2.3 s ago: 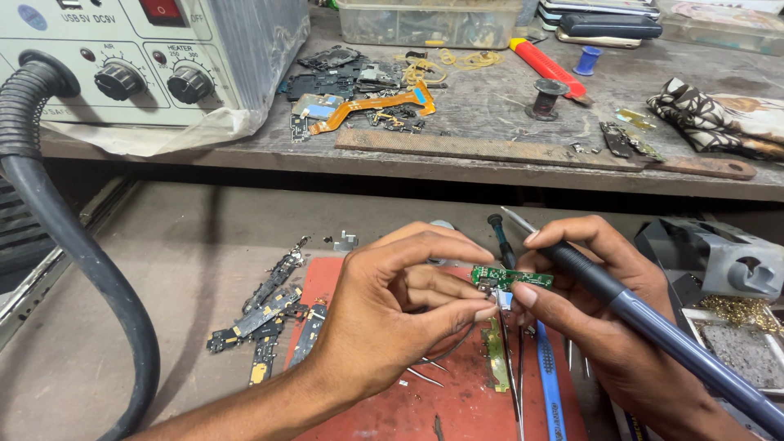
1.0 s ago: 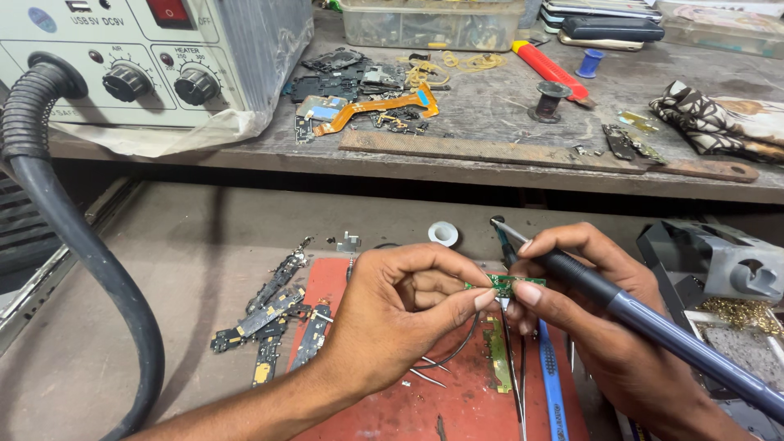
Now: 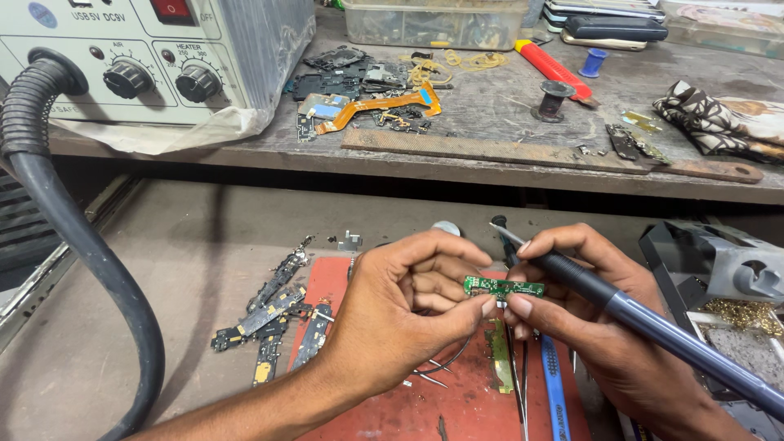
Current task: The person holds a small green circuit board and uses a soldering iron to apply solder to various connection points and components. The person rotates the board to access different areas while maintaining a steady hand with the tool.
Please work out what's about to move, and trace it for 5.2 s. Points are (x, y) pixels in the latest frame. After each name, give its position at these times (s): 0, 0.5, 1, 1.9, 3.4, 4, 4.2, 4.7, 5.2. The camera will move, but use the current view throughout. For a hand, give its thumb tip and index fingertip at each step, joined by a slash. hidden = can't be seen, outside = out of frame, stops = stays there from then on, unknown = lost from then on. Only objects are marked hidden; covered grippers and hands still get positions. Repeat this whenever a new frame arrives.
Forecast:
small green circuit board: (503, 288) (500, 291) (500, 292) (502, 291) (471, 256) stops
blue and black soldering iron: (632, 312) (626, 311) (626, 311) (629, 310) (681, 342) (642, 345) (641, 345) (638, 347) (635, 348)
thin black wire: (457, 352) (455, 353) (455, 354) (444, 354) (430, 330) stops
left hand: (487, 304)/(487, 268) (485, 307)/(480, 273) (487, 308)/(482, 278) (490, 312)/(500, 281) (462, 274)/(464, 246) stops
right hand: (521, 306)/(525, 256) (516, 309)/(520, 258) (517, 310)/(519, 259) (520, 307)/(523, 259) (590, 291)/(601, 260) (545, 314)/(552, 286) (545, 314)/(551, 286) (540, 318)/(546, 287) (538, 320)/(543, 288)

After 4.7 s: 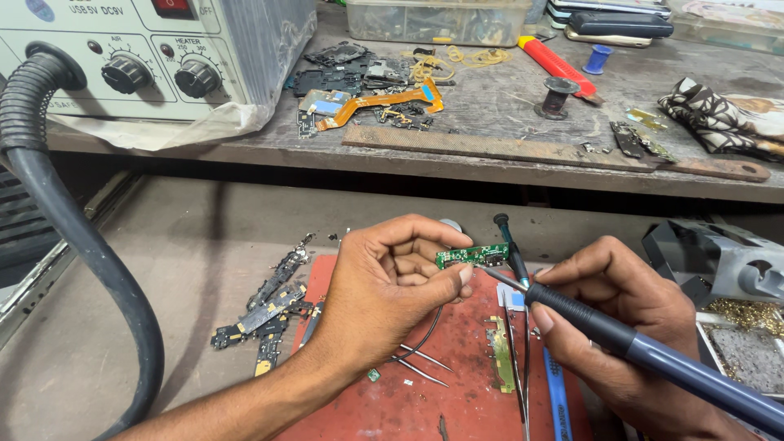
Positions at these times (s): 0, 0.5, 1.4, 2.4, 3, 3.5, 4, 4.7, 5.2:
small green circuit board: (473, 256) (473, 256) (473, 257) (472, 257) (472, 257) (472, 258) (470, 258) (469, 258) (438, 230)
blue and black soldering iron: (642, 349) (639, 351) (640, 355) (638, 354) (639, 356) (636, 358) (631, 358) (671, 334) (637, 286)
thin black wire: (432, 330) (433, 330) (432, 331) (432, 330) (432, 330) (432, 330) (432, 329) (432, 329) (431, 306)
left hand: (464, 275)/(466, 245) (464, 275)/(467, 244) (464, 275)/(466, 245) (463, 275)/(466, 246) (463, 276)/(466, 247) (463, 276)/(467, 246) (462, 274)/(464, 250) (463, 272)/(464, 250) (440, 245)/(436, 224)
right hand: (542, 319)/(549, 287) (540, 321)/(545, 289) (541, 320)/(547, 290) (540, 321)/(545, 290) (541, 323)/(546, 290) (539, 325)/(544, 292) (534, 324)/(539, 292) (578, 290)/(581, 275) (554, 262)/(553, 265)

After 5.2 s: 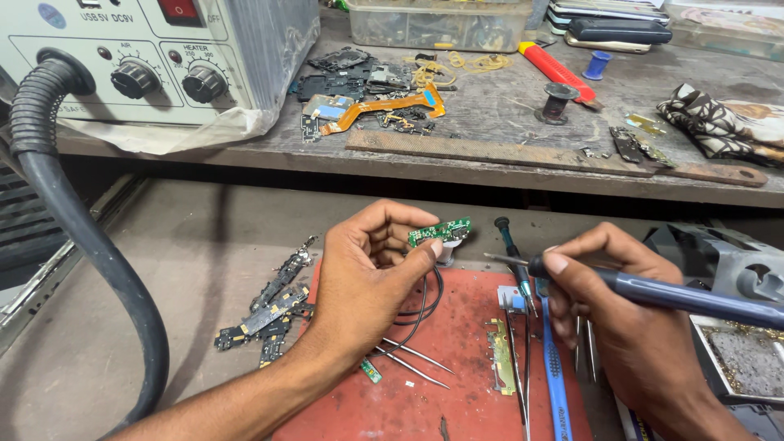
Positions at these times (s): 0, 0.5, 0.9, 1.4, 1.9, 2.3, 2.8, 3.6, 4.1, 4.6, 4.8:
small green circuit board: (440, 232) (435, 231) (439, 233) (426, 221) (425, 222) (433, 230) stops
blue and black soldering iron: (636, 287) (618, 283) (613, 281) (612, 276) (606, 279) (597, 280) (593, 282) stops
left hand: (441, 246)/(438, 226) (435, 246)/(432, 228) (437, 247)/(434, 231) (425, 233)/(423, 218) (426, 234)/(423, 219) (433, 245)/(430, 227) (432, 245)/(429, 227) (433, 247)/(430, 231) stops
right hand: (554, 263)/(553, 266) (537, 265)/(525, 272) (536, 266)/(533, 267) (547, 263)/(545, 264) (540, 261)/(530, 268) (528, 262)/(517, 270) stops

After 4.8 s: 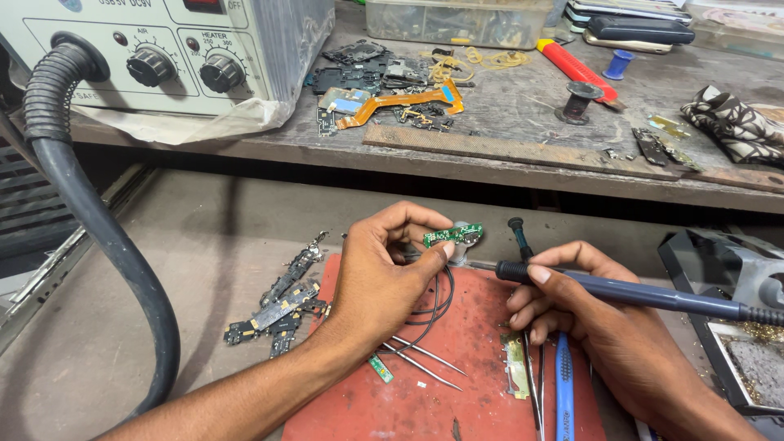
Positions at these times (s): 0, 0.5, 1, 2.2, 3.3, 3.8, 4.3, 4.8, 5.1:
blue and black soldering iron: (611, 289) (611, 290) (612, 291) (611, 291) (612, 291) (635, 287) (644, 312) (632, 326) (625, 328)
right hand: (542, 269)/(530, 275) (543, 270)/(531, 275) (541, 271)/(531, 276) (541, 270)/(531, 275) (542, 270)/(533, 276) (585, 272)/(573, 266) (593, 285)/(595, 270) (570, 300)/(580, 276) (564, 310)/(577, 280)

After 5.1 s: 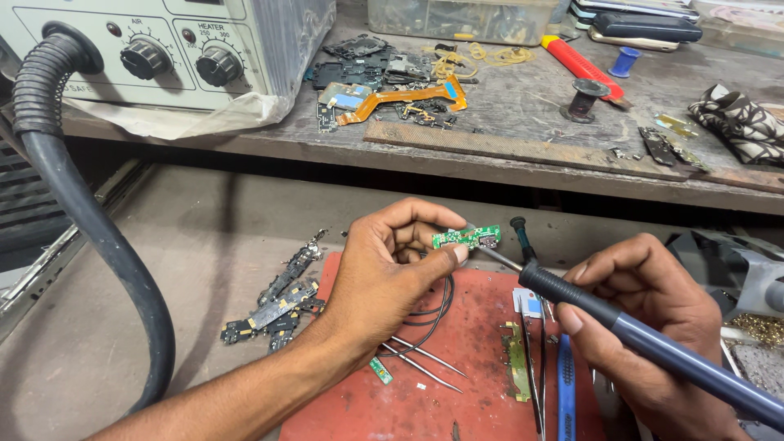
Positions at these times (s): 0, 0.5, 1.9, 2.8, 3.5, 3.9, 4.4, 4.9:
blue and black soldering iron: (630, 330) (623, 333) (615, 334) (616, 333) (614, 334) (616, 335) (622, 338) (640, 328)
right hand: (567, 311)/(581, 281) (562, 318)/(581, 283) (557, 319)/(571, 289) (553, 316)/(569, 287) (552, 319)/(569, 288) (555, 320)/(573, 288) (562, 317)/(582, 289) (600, 308)/(624, 274)

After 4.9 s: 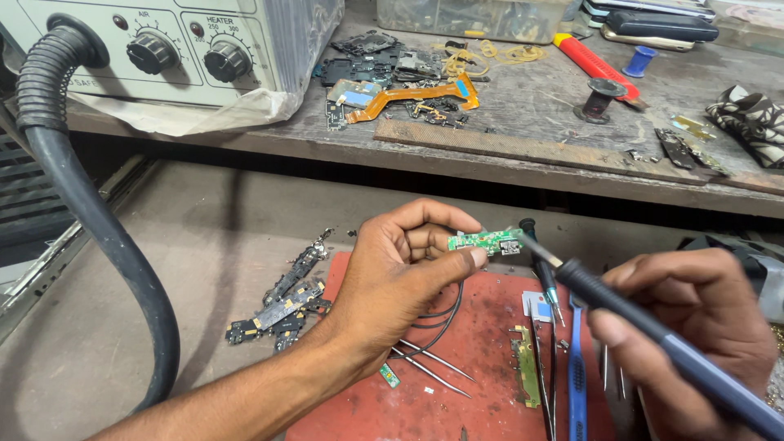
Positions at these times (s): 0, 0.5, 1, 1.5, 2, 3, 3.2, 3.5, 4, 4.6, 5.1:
small green circuit board: (485, 243) (515, 267) (528, 282) (537, 297) (548, 297) (547, 299) (545, 300) (554, 279) (552, 274) (541, 282) (536, 284)
blue and black soldering iron: (659, 338) (693, 321) (677, 321) (652, 320) (658, 312) (676, 305) (685, 303) (705, 301) (700, 310) (689, 312) (682, 312)
thin black wire: (451, 318) (466, 338) (474, 348) (477, 358) (483, 358) (488, 352) (492, 348) (497, 342) (518, 366) (518, 369) (497, 359)
left hand: (481, 256)/(479, 233) (505, 285)/(511, 254) (517, 300)/(524, 272) (527, 311)/(530, 283) (527, 317)/(535, 284) (517, 308)/(542, 289) (510, 303)/(542, 280) (525, 304)/(526, 274) (534, 311)/(541, 302) (532, 311)/(534, 306) (531, 308)/(536, 300)
right hand: (617, 317)/(643, 282) (615, 303)/(637, 263) (582, 309)/(616, 248) (559, 323)/(582, 257) (563, 317)/(582, 257) (596, 295)/(597, 247) (590, 303)/(609, 243) (602, 296)/(636, 232) (594, 295)/(628, 233) (588, 305)/(617, 239) (584, 304)/(604, 242)

